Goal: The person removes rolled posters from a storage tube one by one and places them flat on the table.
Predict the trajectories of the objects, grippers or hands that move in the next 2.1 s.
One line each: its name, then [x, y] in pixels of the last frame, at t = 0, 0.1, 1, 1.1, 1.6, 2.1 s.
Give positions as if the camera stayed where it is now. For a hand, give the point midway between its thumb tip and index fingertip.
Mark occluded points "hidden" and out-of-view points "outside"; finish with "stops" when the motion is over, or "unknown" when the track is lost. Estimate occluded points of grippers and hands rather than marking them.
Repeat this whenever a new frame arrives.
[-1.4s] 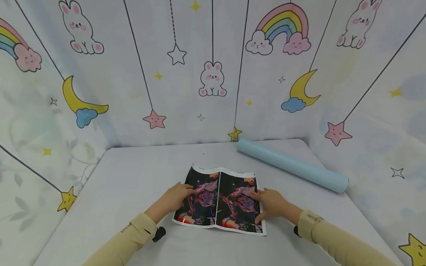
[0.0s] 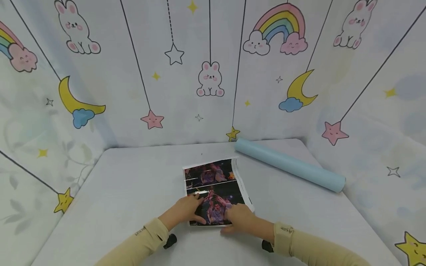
right hand: [227, 230] [225, 231] [235, 183] [234, 181] [233, 176] [234, 176]

